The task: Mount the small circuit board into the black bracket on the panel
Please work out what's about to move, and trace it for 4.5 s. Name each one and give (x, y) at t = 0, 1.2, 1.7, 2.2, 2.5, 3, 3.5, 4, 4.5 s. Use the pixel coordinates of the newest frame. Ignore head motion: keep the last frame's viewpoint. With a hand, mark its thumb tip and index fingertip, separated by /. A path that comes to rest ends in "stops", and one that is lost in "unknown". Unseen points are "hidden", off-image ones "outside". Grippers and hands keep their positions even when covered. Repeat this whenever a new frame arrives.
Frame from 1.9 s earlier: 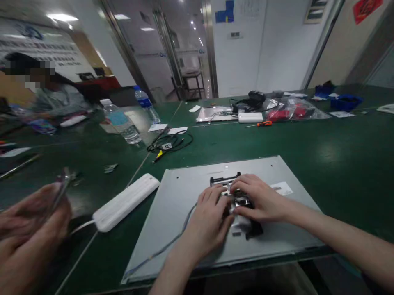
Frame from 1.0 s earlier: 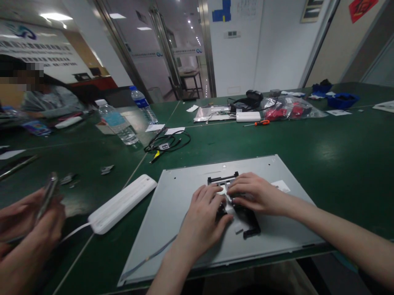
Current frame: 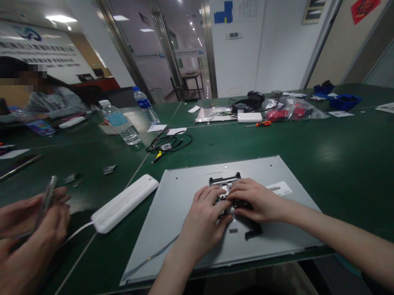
left hand: (228, 215)/(235, 205) (231, 217)/(235, 202) (233, 219)/(234, 198) (232, 219)/(233, 201) (233, 221)/(236, 199) (231, 222)/(234, 198) (231, 223)/(234, 196) (232, 224)/(233, 198) (233, 227)/(234, 197)
right hand: (238, 213)/(229, 205) (240, 215)/(229, 199) (239, 216)/(228, 198) (242, 205)/(231, 192) (246, 198)/(231, 193) (246, 198)/(230, 194) (243, 197)/(230, 194) (239, 195)/(229, 192) (241, 211)/(233, 210)

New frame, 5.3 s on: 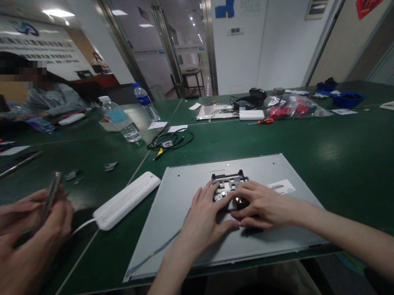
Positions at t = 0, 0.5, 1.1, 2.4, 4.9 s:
grey metal panel with black bracket: (227, 211) (227, 211) (227, 211) (227, 211) outside
left hand: (235, 224)/(235, 193) (234, 225)/(235, 192) (233, 226)/(234, 193) (233, 219)/(235, 192) (226, 277)/(228, 245)
right hand: (243, 228)/(235, 223) (245, 230)/(236, 222) (244, 239)/(237, 225) (274, 213)/(259, 195) (385, 181)/(383, 190)

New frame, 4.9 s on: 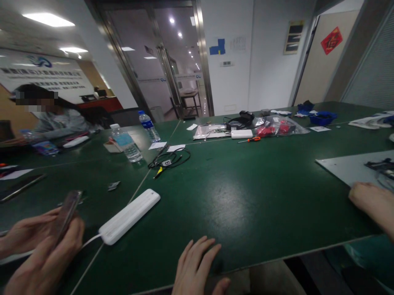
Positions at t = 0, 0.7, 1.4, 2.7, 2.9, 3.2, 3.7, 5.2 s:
grey metal panel with black bracket: (377, 175) (336, 194) (252, 215) (224, 223) stops
white flat ribbon cable: (223, 214) (223, 214) (223, 214) (228, 219) (230, 219) (232, 219) (234, 223) (232, 219)
left hand: (219, 278)/(220, 248) (235, 271)/(236, 240) (210, 249)/(199, 220) (227, 225)/(230, 208) (228, 226)/(232, 207) (230, 227)/(233, 207) (232, 228)/(233, 210) (230, 226)/(233, 206)
right hand: (354, 189)/(356, 197) (272, 207)/(278, 205) (306, 208)/(307, 195) (276, 224)/(280, 202) (279, 223)/(280, 202) (281, 223)/(281, 203) (238, 192)/(233, 184) (233, 216)/(227, 203)

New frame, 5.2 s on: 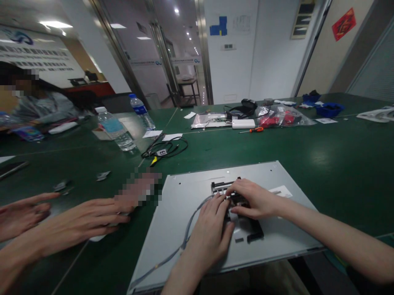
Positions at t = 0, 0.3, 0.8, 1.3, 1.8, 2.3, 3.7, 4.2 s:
right hand: (235, 213)/(227, 199) (237, 212)/(226, 202) (239, 209)/(231, 200) (239, 194)/(237, 192) (237, 197)/(237, 196) (238, 197)/(238, 198) (239, 215)/(235, 210) (237, 219)/(235, 212)

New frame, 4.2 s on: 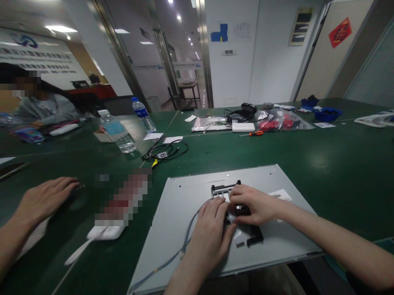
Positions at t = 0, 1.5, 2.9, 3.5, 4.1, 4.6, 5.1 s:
right hand: (238, 222)/(235, 215) (237, 218)/(234, 213) (236, 218)/(234, 213) (237, 218)/(233, 213) (236, 219)/(234, 212) (237, 214)/(235, 210) (238, 217)/(234, 212)

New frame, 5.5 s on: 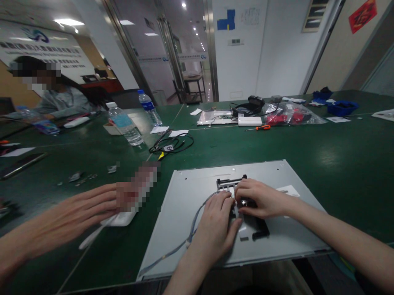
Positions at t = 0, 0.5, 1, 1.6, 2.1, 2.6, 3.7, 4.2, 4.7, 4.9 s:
right hand: (243, 212)/(240, 207) (243, 210)/(238, 207) (243, 211)/(238, 207) (244, 212)/(240, 207) (243, 213)/(236, 206) (243, 212)/(237, 205) (242, 211)/(239, 206) (242, 210)/(237, 208) (246, 193)/(243, 189) (250, 183)/(249, 182)

